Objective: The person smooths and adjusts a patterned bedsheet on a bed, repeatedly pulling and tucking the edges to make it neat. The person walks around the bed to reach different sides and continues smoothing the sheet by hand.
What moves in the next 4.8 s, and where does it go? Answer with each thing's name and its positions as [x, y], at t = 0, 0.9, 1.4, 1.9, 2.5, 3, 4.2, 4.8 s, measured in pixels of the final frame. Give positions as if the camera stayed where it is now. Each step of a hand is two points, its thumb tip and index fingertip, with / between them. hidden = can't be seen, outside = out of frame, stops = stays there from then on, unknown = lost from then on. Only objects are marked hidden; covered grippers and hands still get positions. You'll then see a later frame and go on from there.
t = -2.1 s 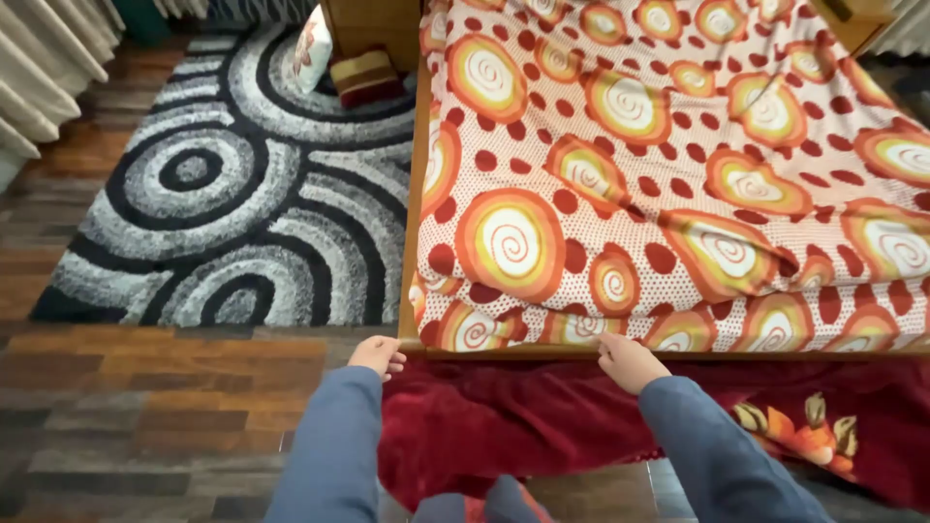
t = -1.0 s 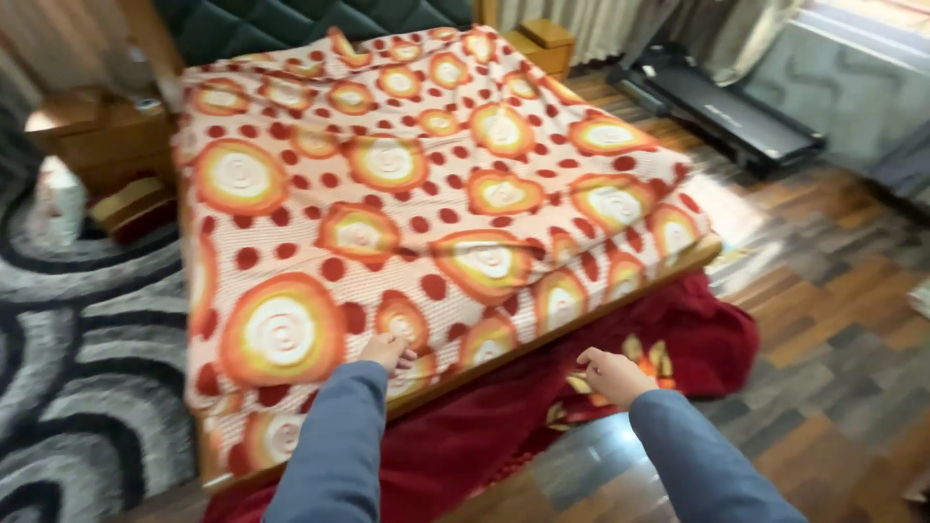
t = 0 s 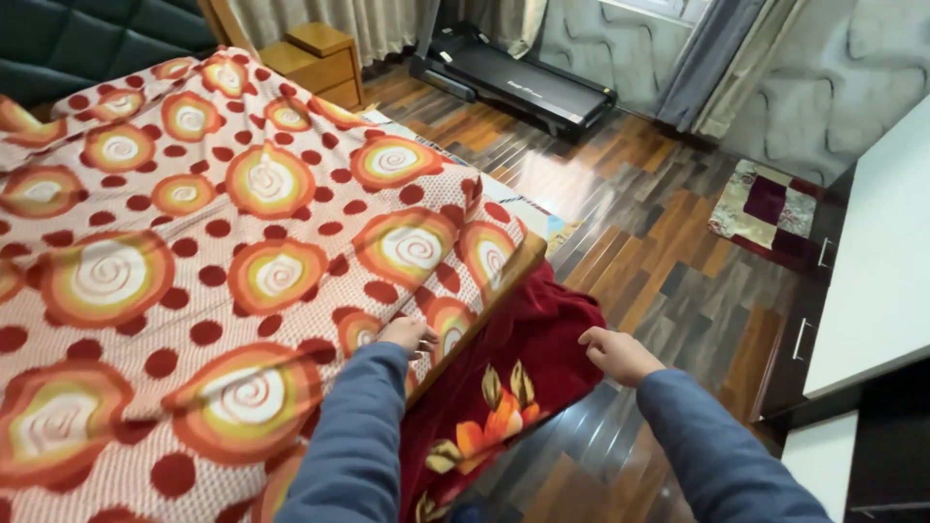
orange and red swirl-patterned bedsheet: [174, 283] [174, 283] [174, 283] [174, 283] [174, 283] [174, 283] [314, 229] [315, 217]
left hand: [429, 330]/[438, 335] [590, 228]/[592, 233] [610, 190]/[613, 194] [579, 147]/[579, 152] [564, 142]/[566, 144] [532, 164]/[530, 165] [474, 234]/[474, 245] [440, 244]/[439, 256]
right hand: [592, 351]/[582, 343] [724, 220]/[713, 221] [720, 170]/[706, 172] [675, 125]/[664, 130] [620, 105]/[610, 112] [564, 118]/[556, 125] [469, 162]/[463, 171] [428, 157]/[415, 162]

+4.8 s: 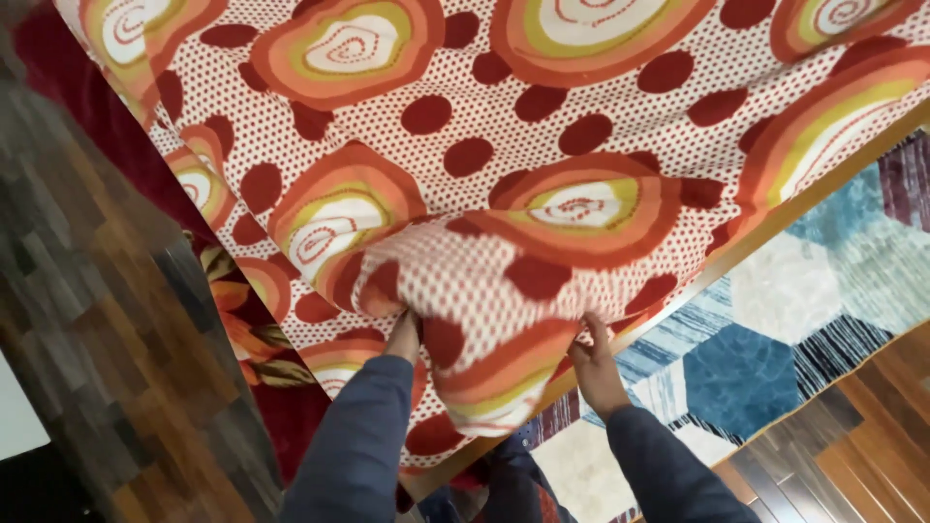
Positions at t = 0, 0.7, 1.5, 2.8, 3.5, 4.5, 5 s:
orange and red swirl-patterned bedsheet: [436, 102] [445, 83] [347, 13] outside outside outside outside
left hand: [419, 327]/[417, 321] [441, 317]/[444, 320] [433, 355]/[456, 363] outside outside outside outside
right hand: [569, 346]/[579, 313] [565, 306]/[594, 255] [454, 459]/[489, 384] outside outside outside outside

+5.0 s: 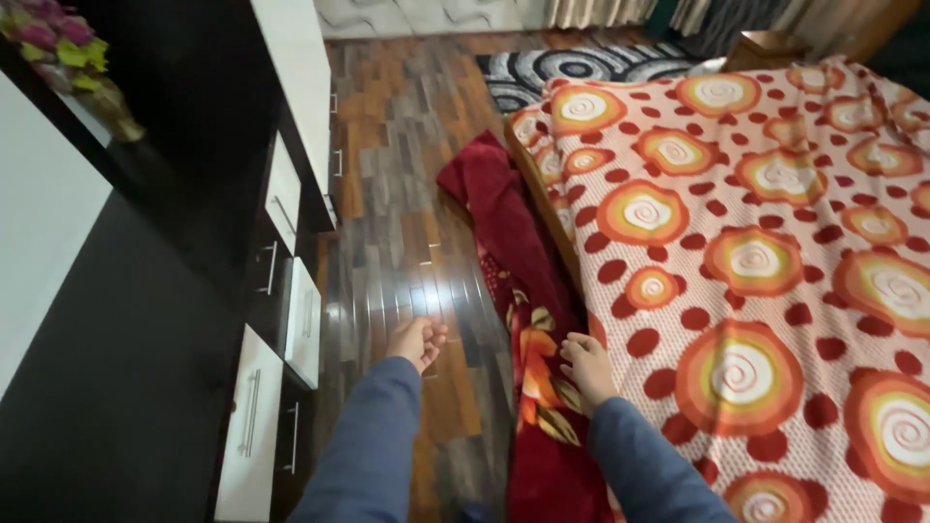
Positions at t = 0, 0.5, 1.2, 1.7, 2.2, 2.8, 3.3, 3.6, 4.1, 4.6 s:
orange and red swirl-patterned bedsheet: [763, 232] [763, 232] [763, 232] [763, 232] [763, 232] [763, 232] [763, 232] [763, 232] [763, 232] [657, 122]
left hand: [431, 321]/[436, 319] [408, 221]/[413, 222] [419, 123]/[427, 123] [405, 74]/[412, 76] [426, 45]/[432, 47] [451, 13]/[456, 16] [479, 18]/[484, 20] [511, 40]/[515, 43] [538, 80]/[539, 85] [536, 114]/[536, 119]
right hand: [564, 343]/[569, 338] [513, 237]/[511, 234] [495, 139]/[494, 138] [460, 79]/[462, 81] [476, 49]/[478, 54] [488, 16]/[491, 23] [493, 14]/[498, 24] [521, 39]/[524, 49] [555, 93]/[553, 106] [568, 109]/[567, 116]

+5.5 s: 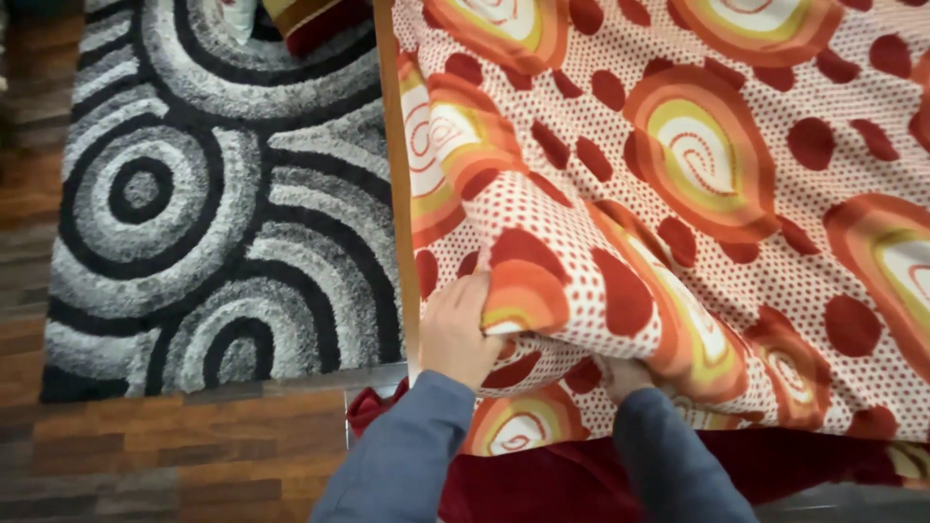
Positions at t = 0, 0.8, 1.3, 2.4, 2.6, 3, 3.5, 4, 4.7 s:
orange and red swirl-patterned bedsheet: [712, 138] [734, 105] [815, 91] [803, 218] [824, 213] [815, 201] [771, 64] stops
left hand: [497, 318]/[488, 278] [475, 358]/[452, 308] [485, 515]/[456, 442] outside outside outside outside/[452, 500] outside outside
right hand: [602, 364]/[595, 337] [585, 358]/[562, 358] [591, 498]/[587, 486] outside outside outside outside outside outside

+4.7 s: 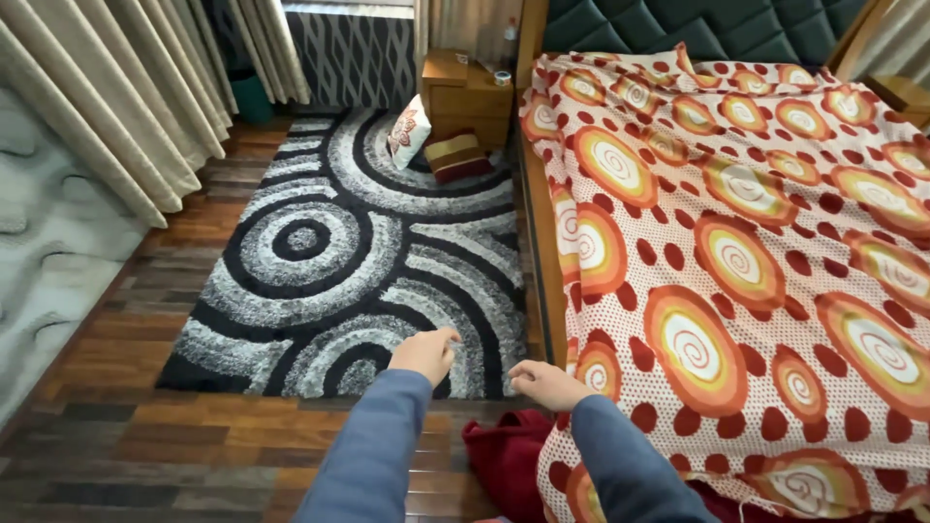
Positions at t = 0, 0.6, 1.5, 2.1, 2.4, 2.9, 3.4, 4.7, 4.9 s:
orange and red swirl-patterned bedsheet: [763, 218] [763, 218] [763, 218] [763, 218] [763, 218] [763, 218] [681, 259] [679, 201] [676, 194]
left hand: [445, 350]/[455, 342] [444, 262]/[451, 263] [532, 177]/[537, 184] [558, 213]/[562, 222] [570, 221]/[572, 230] [568, 262]/[566, 264] [564, 281]/[565, 288] [587, 217]/[574, 231] [586, 214]/[573, 228]
right hand: [512, 383]/[508, 377] [493, 296]/[491, 297] [555, 229]/[556, 232] [568, 273]/[572, 284] [610, 286]/[601, 301] [616, 339]/[611, 345] [603, 383]/[609, 383] [594, 299]/[572, 301] [593, 283]/[580, 278]

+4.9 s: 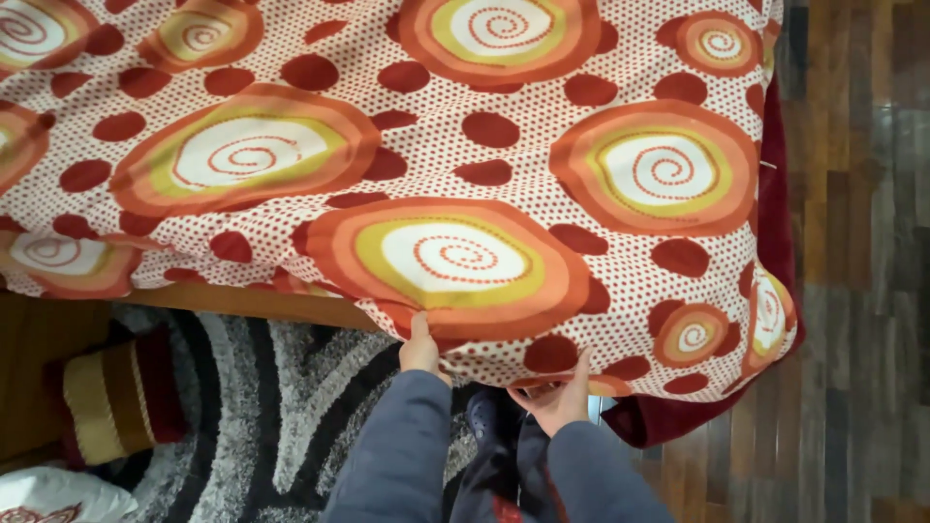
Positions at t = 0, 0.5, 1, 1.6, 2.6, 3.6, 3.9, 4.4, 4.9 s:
orange and red swirl-patterned bedsheet: [400, 116] [367, 66] [291, 6] [505, 5] outside outside stops
left hand: [419, 311]/[428, 326] [429, 326]/[457, 336] [401, 284]/[410, 284] [473, 312]/[464, 338] [885, 294]/[773, 335] [850, 229]/[816, 227] outside outside outside
right hand: [588, 347]/[547, 347] [618, 349]/[593, 334] [623, 343]/[591, 328] [763, 348]/[714, 327] outside outside outside outside outside

